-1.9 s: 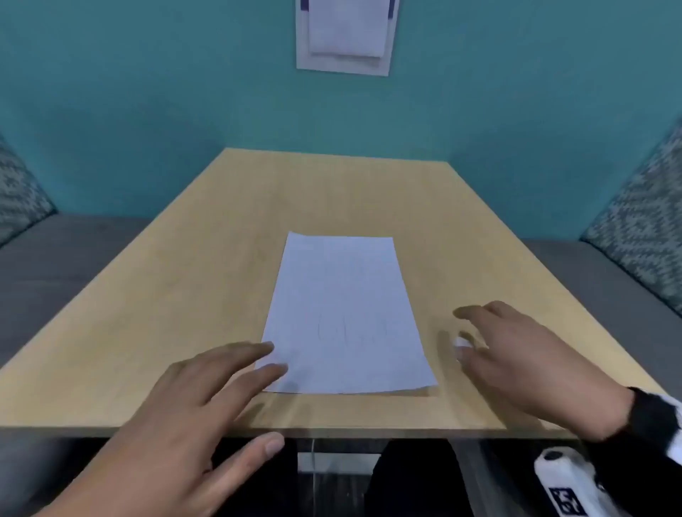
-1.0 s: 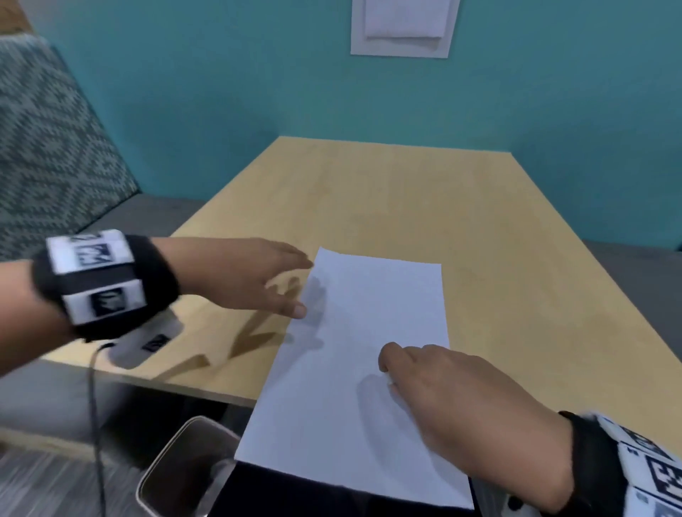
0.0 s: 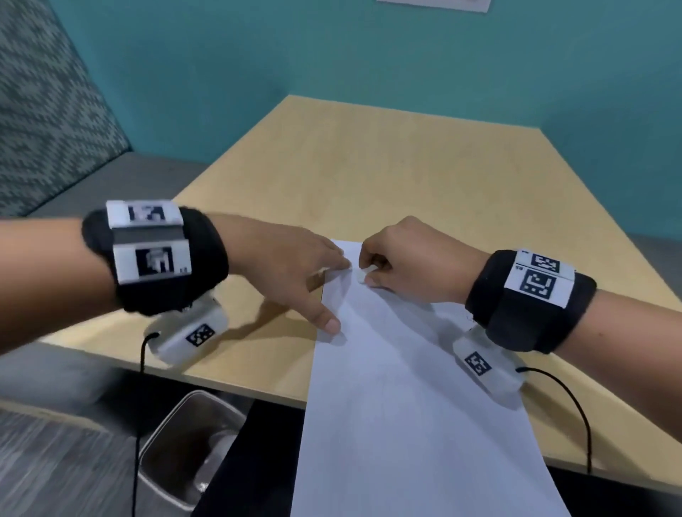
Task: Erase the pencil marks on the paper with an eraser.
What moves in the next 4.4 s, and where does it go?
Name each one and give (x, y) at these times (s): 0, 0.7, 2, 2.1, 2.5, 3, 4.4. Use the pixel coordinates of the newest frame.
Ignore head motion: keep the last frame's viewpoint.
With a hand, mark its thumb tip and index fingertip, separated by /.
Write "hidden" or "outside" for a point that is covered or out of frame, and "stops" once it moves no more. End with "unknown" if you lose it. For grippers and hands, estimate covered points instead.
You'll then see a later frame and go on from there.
white sheet of paper: (405, 375) (383, 379) (380, 380) (384, 377) (394, 380) (388, 385) (387, 385)
small white eraser: (365, 273) (368, 271) (365, 279) (393, 265) (424, 321) (350, 283) (369, 316)
left hand: (339, 331)/(342, 276) (341, 338)/(367, 253) (339, 336)/(360, 249) (340, 335)/(353, 244) (333, 350)/(346, 260) (319, 357)/(341, 258) (319, 357)/(343, 257)
right hand: (367, 275)/(366, 268) (368, 273)/(371, 266) (367, 279)/(365, 270) (389, 267)/(393, 257) (425, 328)/(428, 320) (354, 286)/(347, 275) (369, 320)/(371, 313)

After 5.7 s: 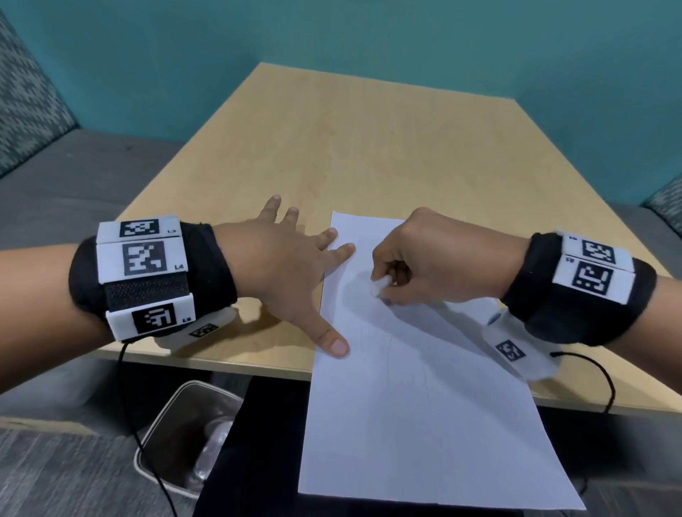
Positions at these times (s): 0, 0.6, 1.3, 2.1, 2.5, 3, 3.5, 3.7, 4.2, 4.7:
white sheet of paper: (411, 350) (410, 351) (413, 350) (407, 359) (406, 359) (407, 361) (443, 349) stops
small white eraser: (382, 285) (389, 285) (424, 262) (392, 260) (393, 261) (393, 282) (443, 300) (421, 281) (408, 269) (405, 280)
left hand: (348, 347)/(354, 238) (349, 347)/(352, 239) (346, 350)/(352, 243) (345, 343)/(366, 238) (346, 345)/(367, 238) (347, 346)/(369, 238) (360, 331)/(368, 249) (357, 331)/(374, 239) stops
right hand: (382, 288)/(380, 286) (390, 289)/(389, 284) (427, 260)/(420, 255) (391, 262)/(389, 255) (399, 263)/(394, 260) (396, 283)/(392, 273) (443, 306)/(444, 296) (420, 284)/(421, 275) (405, 275)/(417, 269) (411, 283)/(417, 283)

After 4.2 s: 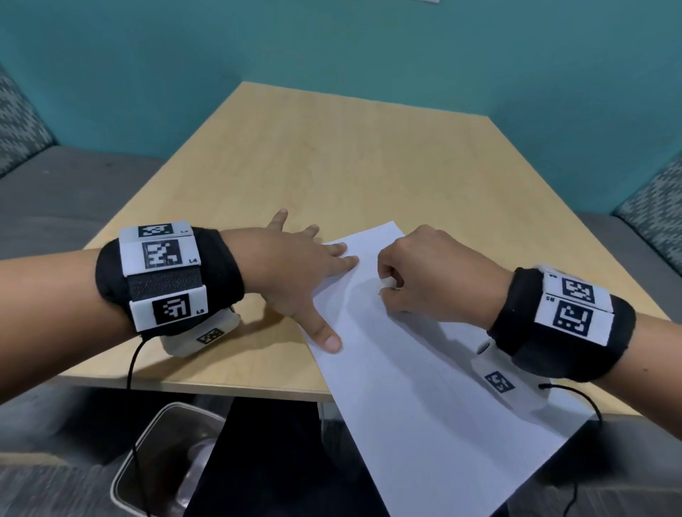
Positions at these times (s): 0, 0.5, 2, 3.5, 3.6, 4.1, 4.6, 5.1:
white sheet of paper: (424, 360) (423, 361) (395, 374) (368, 390) (369, 389) (368, 389) (367, 386) (367, 382)
small white eraser: (387, 284) (385, 295) (394, 299) (402, 313) (393, 303) (389, 328) (387, 294) (387, 285)
left hand: (339, 348)/(354, 256) (339, 348)/(357, 257) (352, 368)/(353, 258) (353, 368)/(360, 260) stops
right hand: (384, 289)/(395, 284) (390, 297)/(396, 297) (403, 296)/(420, 301) (402, 316)/(399, 308) (392, 304)/(389, 294) (392, 329)/(396, 328) (390, 301)/(390, 294) (391, 294)/(392, 287)

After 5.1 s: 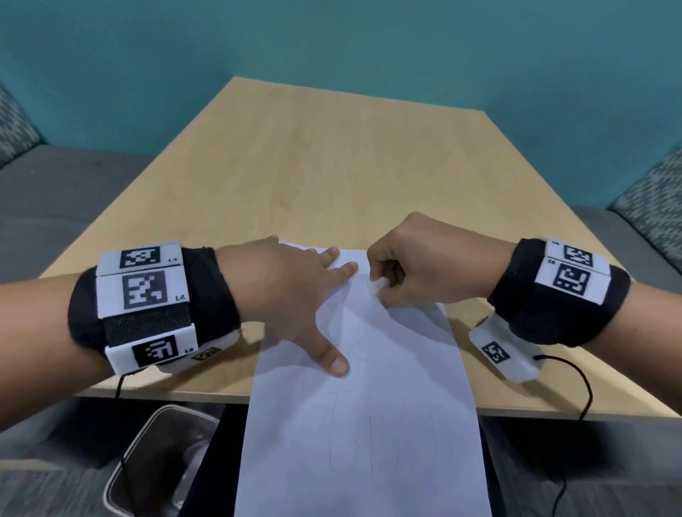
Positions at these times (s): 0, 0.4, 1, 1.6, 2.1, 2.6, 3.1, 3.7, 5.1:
white sheet of paper: (359, 386) (359, 389) (353, 391) (350, 392) (348, 390) (348, 392) (348, 391) (352, 394) (353, 398)
small white eraser: (379, 286) (381, 323) (418, 306) (414, 298) (393, 293) (393, 307) (393, 294) (431, 315) (406, 341)
left hand: (348, 369)/(353, 261) (349, 371)/(353, 260) (344, 372)/(345, 264) (363, 378)/(374, 263) (361, 372)/(374, 258) (360, 373)/(374, 259) (358, 374)/(374, 259) (366, 375)/(367, 281) (358, 408)/(381, 280)
right hand: (383, 294)/(384, 288) (383, 327)/(385, 318) (422, 313)/(417, 301) (411, 302)/(412, 293) (396, 300)/(392, 291) (397, 311)/(397, 300) (398, 302)/(400, 295) (433, 318)/(440, 318) (408, 345)/(406, 340)

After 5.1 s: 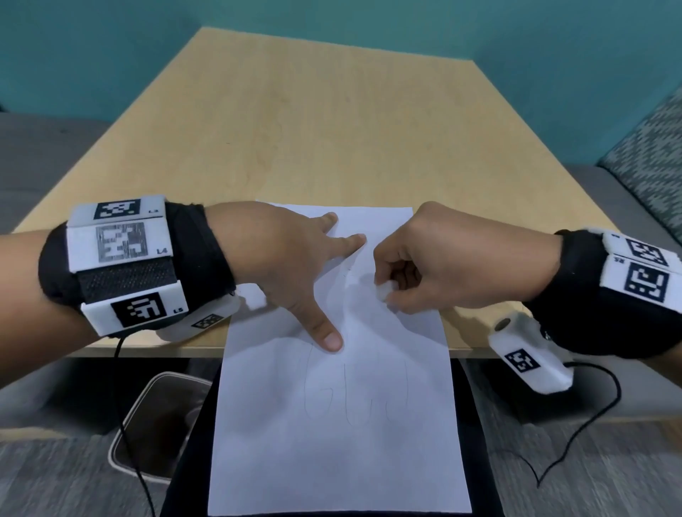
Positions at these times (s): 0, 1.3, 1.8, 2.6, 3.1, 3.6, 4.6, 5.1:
white sheet of paper: (337, 348) (323, 345) (324, 345) (324, 327) stops
small white eraser: (387, 290) (397, 255) (395, 281) (416, 273) (388, 271) (385, 257) (397, 257) (399, 278)
left hand: (340, 354)/(363, 233) (353, 339)/(370, 232) (357, 343)/(369, 226) (362, 329)/(366, 238) (365, 335)/(366, 226) stops
right hand: (389, 294)/(387, 289) (400, 256)/(402, 258) (394, 285)/(397, 278) (414, 274)/(412, 266) (389, 273)/(379, 264) (388, 261)/(382, 253) (395, 262)/(391, 252) (403, 280)/(392, 271)

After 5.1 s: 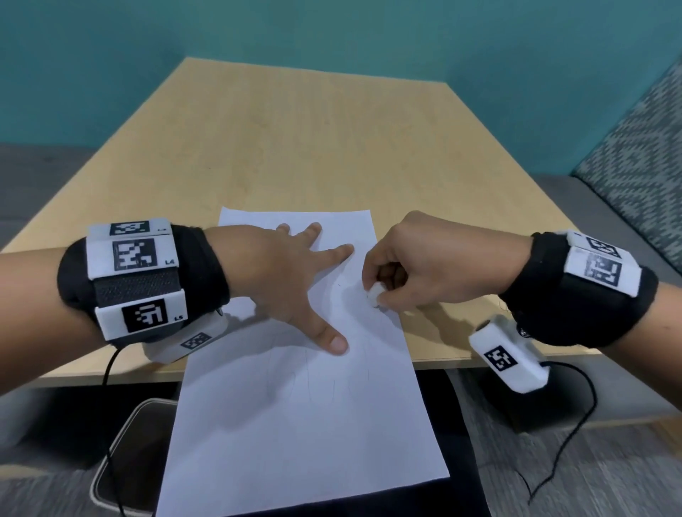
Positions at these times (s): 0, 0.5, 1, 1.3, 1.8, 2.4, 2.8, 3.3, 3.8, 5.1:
small white eraser: (375, 293) (361, 301) (367, 297) (360, 315) (368, 298) (357, 292) (346, 313) (359, 293) (337, 286) (362, 259)
left hand: (343, 355)/(350, 245) (343, 355)/(351, 246) (326, 362)/(343, 255) (317, 366)/(341, 260) (320, 367)/(343, 260) (322, 366)/(343, 258) (326, 368)/(342, 260) (323, 367)/(337, 255) (278, 374)/(321, 264) (277, 377)/(320, 265)
right hand: (378, 295)/(368, 286) (364, 297)/(362, 299) (366, 295)/(372, 297) (359, 319)/(375, 315) (368, 300)/(382, 302) (359, 294)/(367, 294) (347, 315)/(344, 308) (359, 296)/(360, 293) (336, 289)/(333, 283) (365, 261)/(361, 258)

